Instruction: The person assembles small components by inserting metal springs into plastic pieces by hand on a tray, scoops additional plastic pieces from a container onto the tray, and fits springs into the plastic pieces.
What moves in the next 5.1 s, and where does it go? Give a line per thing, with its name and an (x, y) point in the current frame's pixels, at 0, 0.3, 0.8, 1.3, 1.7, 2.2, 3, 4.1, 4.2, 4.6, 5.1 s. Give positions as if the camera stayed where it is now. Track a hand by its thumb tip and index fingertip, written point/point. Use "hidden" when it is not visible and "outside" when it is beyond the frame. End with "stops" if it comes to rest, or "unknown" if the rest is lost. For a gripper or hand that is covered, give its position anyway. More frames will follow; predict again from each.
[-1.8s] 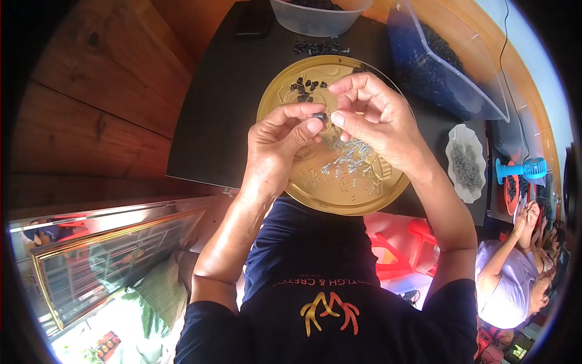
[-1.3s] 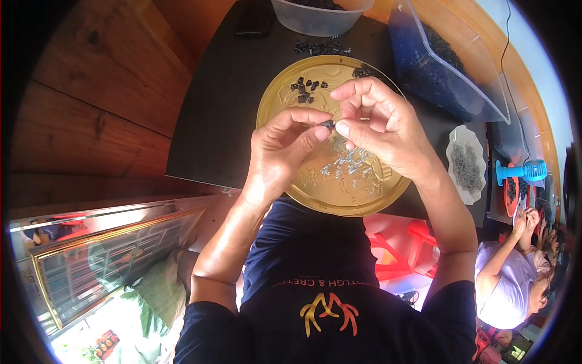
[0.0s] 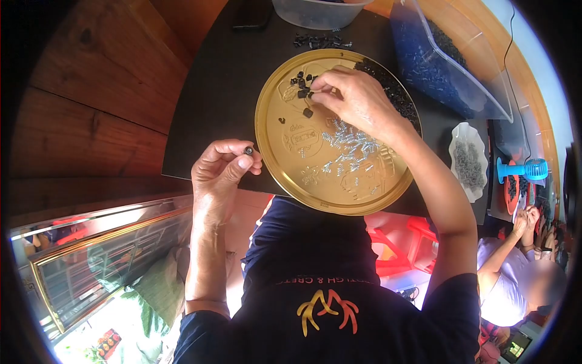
black plastic housing: (248, 150) (258, 146) (313, 129) (320, 132) (321, 132) (326, 136) (335, 139) hidden hidden hidden hidden
small black plastic insert: hidden (314, 91) (329, 119) (327, 126) (327, 130) (330, 135) (340, 139) hidden hidden hidden hidden
left hand: (248, 157)/(247, 147) (258, 153)/(257, 142) (310, 135)/(309, 122) (319, 140)/(315, 129) (320, 139)/(317, 130) (322, 143)/(321, 135) (331, 148)/(337, 133) outside outside (280, 87)/(282, 80) (294, 132)/(299, 118)
right hand: (319, 97)/(322, 90) (318, 95)/(321, 89) (335, 123)/(321, 111) (336, 127)/(328, 120) (331, 133)/(326, 122) (337, 143)/(341, 136) (347, 137)/(331, 141) (337, 103)/(331, 97) (323, 112)/(320, 105) (321, 114)/(325, 111) (317, 127)/(312, 119)

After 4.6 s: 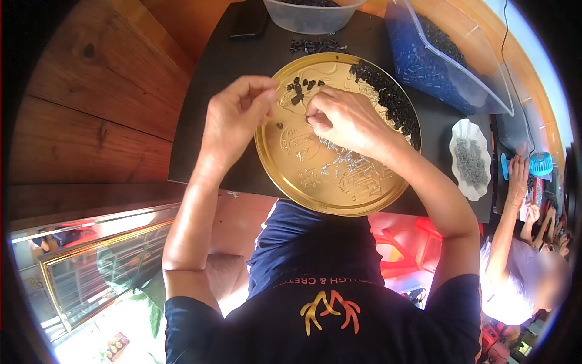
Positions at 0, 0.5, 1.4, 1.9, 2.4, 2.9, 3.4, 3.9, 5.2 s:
black plastic housing: (307, 118) (300, 126) (231, 136) (249, 145) (265, 145) (247, 141) (247, 143) (259, 146) (291, 123)
left hand: (273, 94)/(276, 87) (288, 137)/(292, 123) (225, 139)/(226, 132) (244, 147)/(245, 139) (259, 146)/(260, 139) (242, 143)/(244, 136) (242, 145)/(244, 138) (253, 147)/(257, 137) (285, 127)/(288, 119)
right hand: (316, 118)/(320, 115) (309, 131)/(305, 123) (314, 153)/(308, 150) (310, 154)/(309, 152) (310, 149)/(311, 143) (313, 134)/(314, 128) (319, 143)/(320, 139) (305, 135)/(297, 127) (319, 123)/(303, 103)

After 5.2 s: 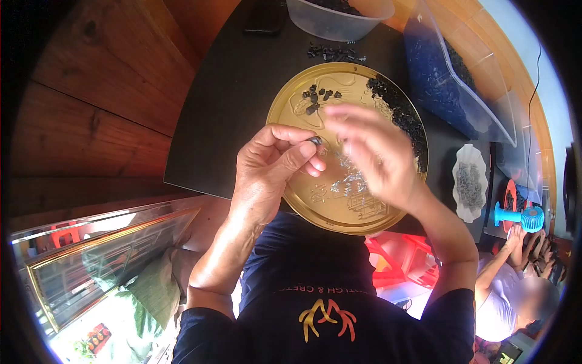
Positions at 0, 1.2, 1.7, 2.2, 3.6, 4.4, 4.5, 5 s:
black plastic housing: (315, 141) (311, 145) (317, 143) (328, 146) (339, 141) (361, 156) (359, 138) hidden
left hand: (307, 144)/(310, 135) (302, 149)/(305, 140) (310, 147)/(313, 135) (323, 153)/(323, 143) (336, 147)/(336, 142) (352, 158)/(366, 146) (352, 141)/(360, 126) outside
right hand: (345, 146)/(332, 123) (353, 117)/(350, 111) (354, 117)/(350, 112) (345, 148)/(333, 136) (346, 148)/(351, 140) (378, 154)/(348, 155) (379, 136)/(349, 138) (346, 120)/(341, 113)

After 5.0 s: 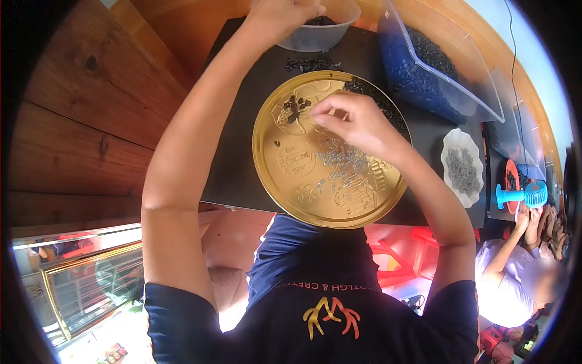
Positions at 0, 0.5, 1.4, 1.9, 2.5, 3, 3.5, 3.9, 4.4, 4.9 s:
black plastic housing: hidden hidden (277, 152) (271, 153) (281, 152) (284, 149) (300, 148) (308, 162) (300, 158) (295, 154)
left hand: (318, 6)/outside (252, 108)/(253, 99) (273, 156)/(273, 148) (269, 157)/(270, 149) (279, 156)/(279, 147) (282, 153)/(281, 144) (297, 153)/(298, 144) (307, 166)/(307, 156) (297, 161)/(300, 151) (291, 158)/(293, 148)
right hand: (320, 122)/(316, 117) (299, 129)/(296, 123) (355, 118)/(353, 111) (344, 139)/(344, 134) (332, 133)/(331, 129) (333, 125)/(334, 119) (315, 149)/(317, 144) (316, 163)/(319, 155) (312, 104)/(309, 95) (314, 113)/(309, 108)

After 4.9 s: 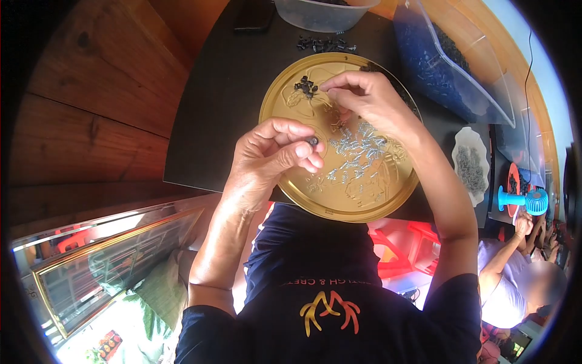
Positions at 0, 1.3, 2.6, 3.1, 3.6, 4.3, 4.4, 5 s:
black plastic housing: (312, 141) (317, 134) (333, 135) (350, 138) (347, 130) (349, 131) (351, 133) (364, 144)
small black plastic insert: hidden (327, 129) (340, 134) (355, 139) (352, 128) (360, 136) (361, 137) (368, 144)
left hand: (308, 145)/(310, 134) (314, 140)/(313, 128) (326, 141)/(329, 127) (345, 146)/(349, 130) (342, 138)/(346, 123) (340, 138)/(346, 128) (342, 141)/(346, 131) (356, 151)/(361, 136)
right hand: (331, 96)/(324, 90) (334, 133)/(324, 126) (350, 135)/(337, 133) (370, 134)/(330, 130) (357, 130)/(349, 128) (354, 136)/(354, 136) (355, 138)/(355, 139) (376, 143)/(345, 137)

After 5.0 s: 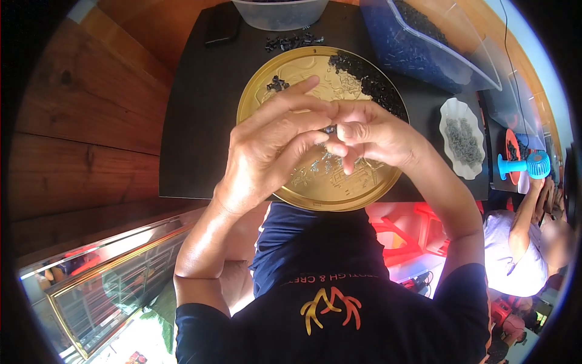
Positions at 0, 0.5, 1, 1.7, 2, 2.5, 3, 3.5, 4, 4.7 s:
black plastic housing: hidden hidden hidden hidden (285, 94) (289, 97) (257, 116) (224, 137) (259, 139) (237, 134)
left hand: (323, 138)/(325, 122) (326, 130)/(333, 115) outside (196, 109)/(198, 99) (217, 135)/(221, 123) (235, 143)/(237, 127) (286, 135)/(281, 125) (221, 145)/(223, 132) (256, 145)/(258, 134) (234, 141)/(235, 129)
right hand: (341, 126)/(313, 127) (345, 116)/(312, 123) (322, 77)/(314, 78) (288, 91)/(283, 86) (304, 85)/(300, 81) (299, 99)/(296, 92) (298, 132)/(294, 125) (331, 118)/(333, 112) (329, 115)/(331, 111) (318, 108)/(312, 100)

